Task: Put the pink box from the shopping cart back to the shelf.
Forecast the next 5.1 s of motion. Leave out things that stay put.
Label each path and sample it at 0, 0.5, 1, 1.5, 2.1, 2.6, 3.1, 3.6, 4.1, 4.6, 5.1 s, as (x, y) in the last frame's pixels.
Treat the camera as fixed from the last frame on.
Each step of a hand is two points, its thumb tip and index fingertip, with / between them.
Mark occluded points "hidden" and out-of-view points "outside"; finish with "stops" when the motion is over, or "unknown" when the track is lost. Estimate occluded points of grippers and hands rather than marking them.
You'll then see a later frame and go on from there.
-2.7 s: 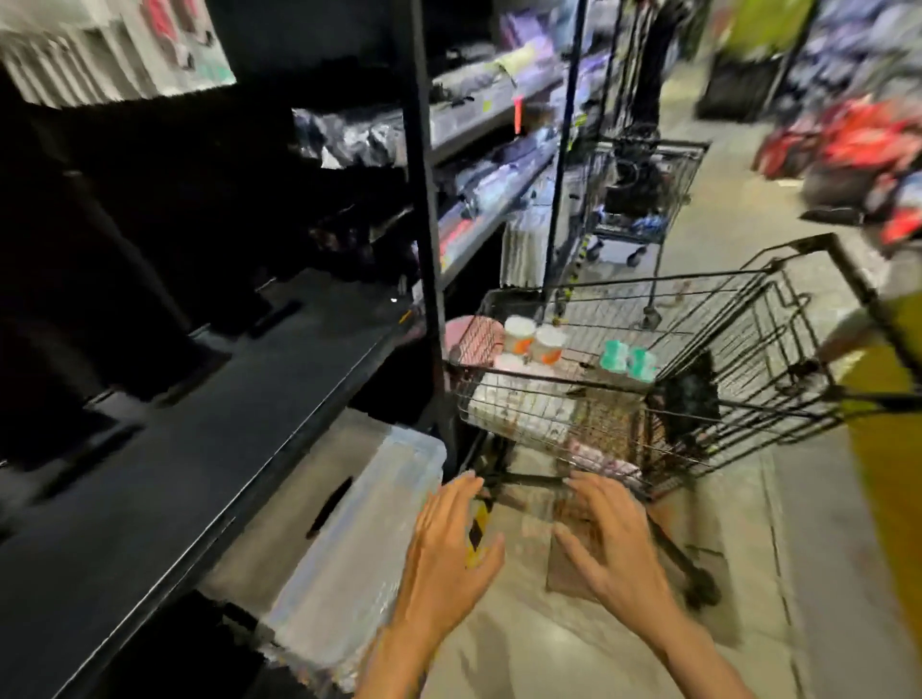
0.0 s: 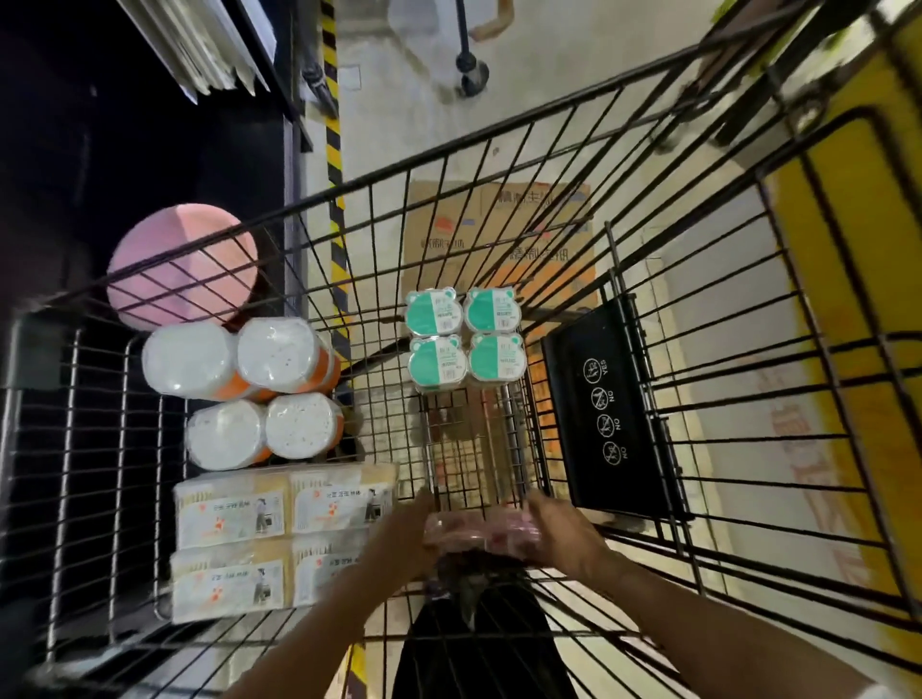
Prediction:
pink dental floss box: (455, 530) (343, 520) outside hidden hidden hidden hidden hidden hidden hidden hidden
pink dental floss box: (513, 530) (491, 517) outside hidden hidden hidden hidden hidden hidden hidden hidden
left hand: (445, 535)/(438, 495) (355, 528)/(339, 503) outside unknown
right hand: (503, 534)/(512, 514) (485, 552)/(497, 495) outside unknown

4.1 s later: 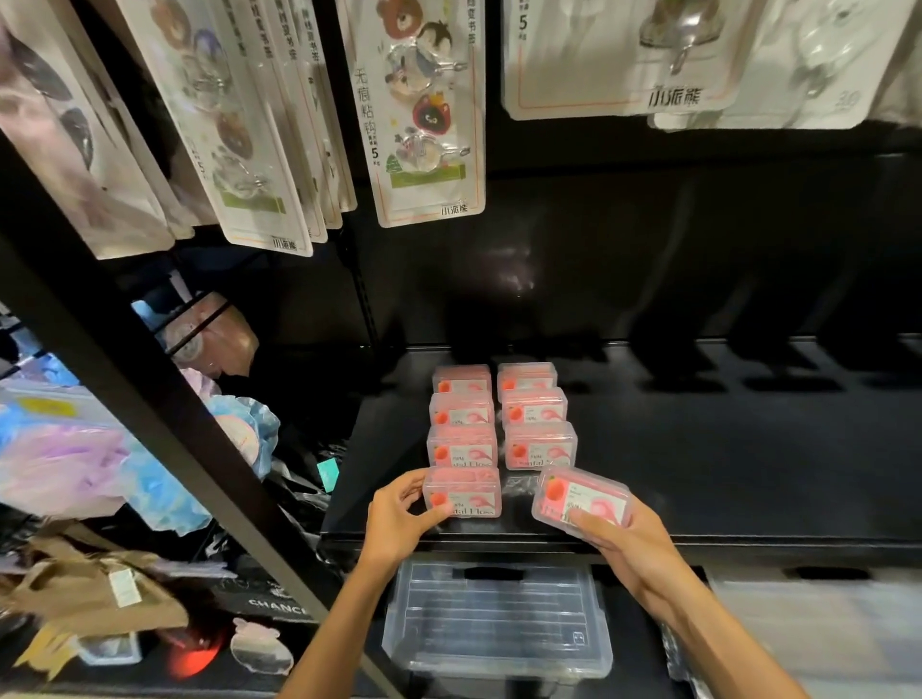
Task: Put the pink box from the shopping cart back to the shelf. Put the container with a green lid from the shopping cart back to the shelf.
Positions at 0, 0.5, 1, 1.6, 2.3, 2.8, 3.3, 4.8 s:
pink dental floss box: (582, 503) (568, 503) (554, 483) (563, 490) (548, 494) stops
left hand: (452, 508)/(443, 473) (437, 495)/(413, 461) (413, 505)/(410, 499) (412, 507)/(411, 495) (412, 509)/(411, 497) (411, 509)/(410, 502) (402, 488)/(403, 466) unknown
right hand: (576, 534)/(572, 486) (551, 524)/(561, 486) (544, 505)/(556, 474) (559, 518)/(575, 473) (559, 512)/(572, 480) (560, 518)/(575, 487) (631, 569)/(638, 544) unknown

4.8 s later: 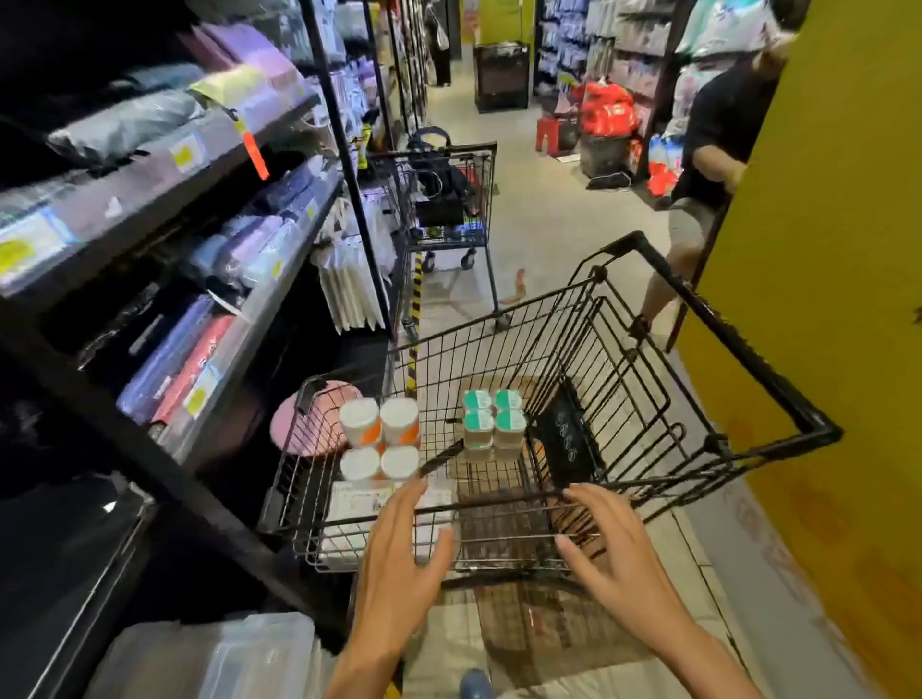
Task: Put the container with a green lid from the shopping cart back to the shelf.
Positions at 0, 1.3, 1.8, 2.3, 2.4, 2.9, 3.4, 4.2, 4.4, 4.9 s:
toothpick container with green lid: (478, 424) (478, 418) (471, 397) (412, 340) (391, 338) (141, 514) hidden hidden hidden hidden
toothpick container with green lid: (510, 424) (509, 416) (509, 397) (467, 335) (450, 329) (280, 416) hidden hidden hidden hidden
left hand: (456, 523)/(429, 474) (497, 439)/(471, 420) (488, 421)/(459, 401) (436, 369)/(408, 342) (418, 370)/(392, 338) (235, 503)/(120, 505) unknown
right hand: (558, 539)/(557, 493) (490, 435)/(515, 420) (493, 420)/(518, 397) (444, 365)/(472, 331) (428, 362)/(452, 323) (267, 493)/(269, 404) unknown

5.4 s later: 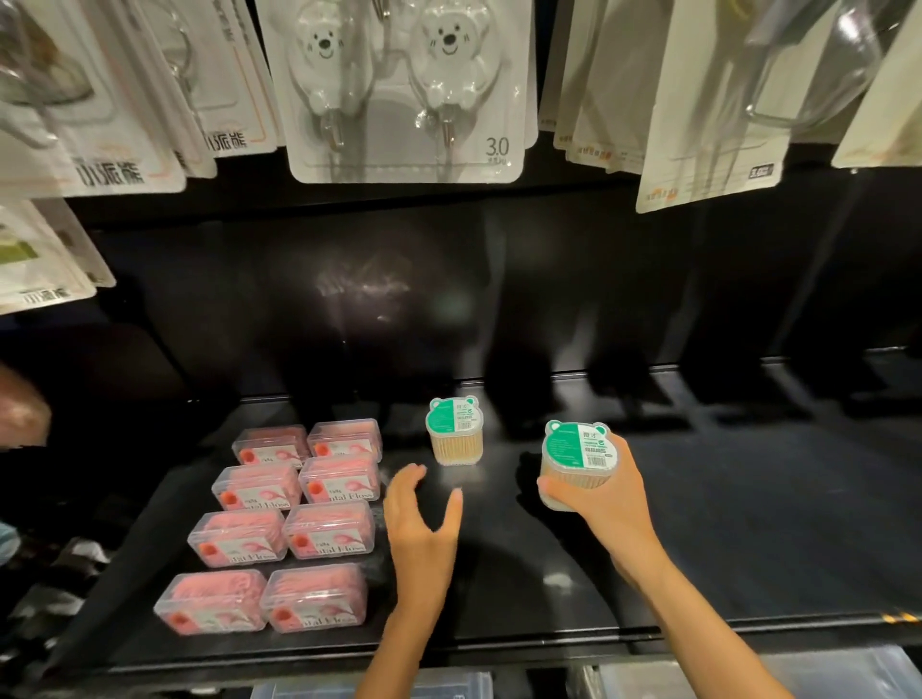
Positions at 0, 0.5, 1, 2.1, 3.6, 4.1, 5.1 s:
toothpick container with green lid: (578, 457) (550, 451) (545, 453) (518, 424) stops
left hand: (458, 491)/(424, 466) (504, 573)/(505, 533) stops
right hand: (547, 491)/(580, 439) (515, 483)/(551, 434) (522, 491)/(552, 443) (501, 460)/(540, 428) unknown

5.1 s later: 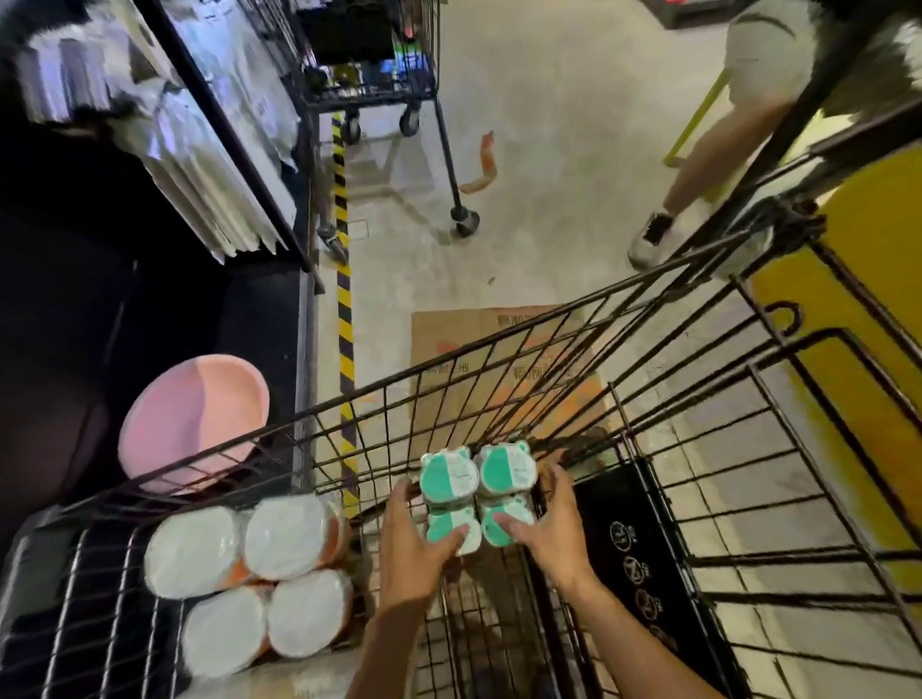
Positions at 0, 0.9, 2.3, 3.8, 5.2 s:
left hand: (468, 534)/(408, 477) (472, 513)/(424, 472) unknown
right hand: (490, 522)/(543, 466) (474, 509)/(525, 459) unknown

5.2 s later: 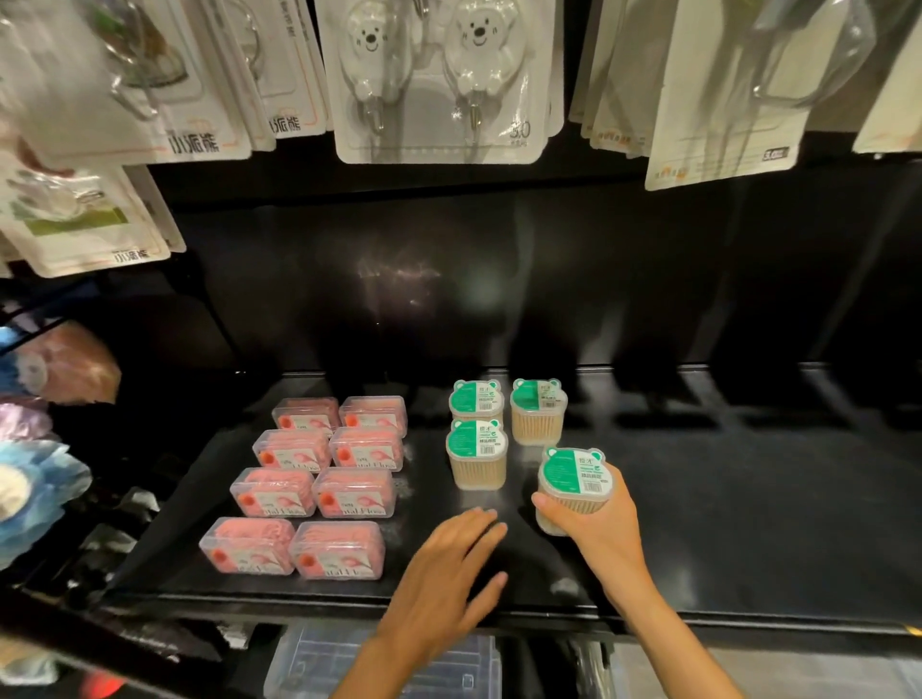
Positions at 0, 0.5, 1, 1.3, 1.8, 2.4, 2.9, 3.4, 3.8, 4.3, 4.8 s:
toothpick container with green lid: (573, 483) (564, 491) (550, 464) (543, 455) (545, 455) (545, 455) hidden hidden hidden hidden hidden
left hand: (507, 575)/(507, 528) (492, 604)/(496, 567) (494, 604)/(500, 565) (491, 602)/(498, 561) (494, 599)/(498, 568) outside unknown
right hand: (533, 506)/(575, 463) (529, 521)/(575, 466) (528, 502)/(557, 445) (522, 489)/(556, 437) (600, 521)/(629, 483) outside unknown

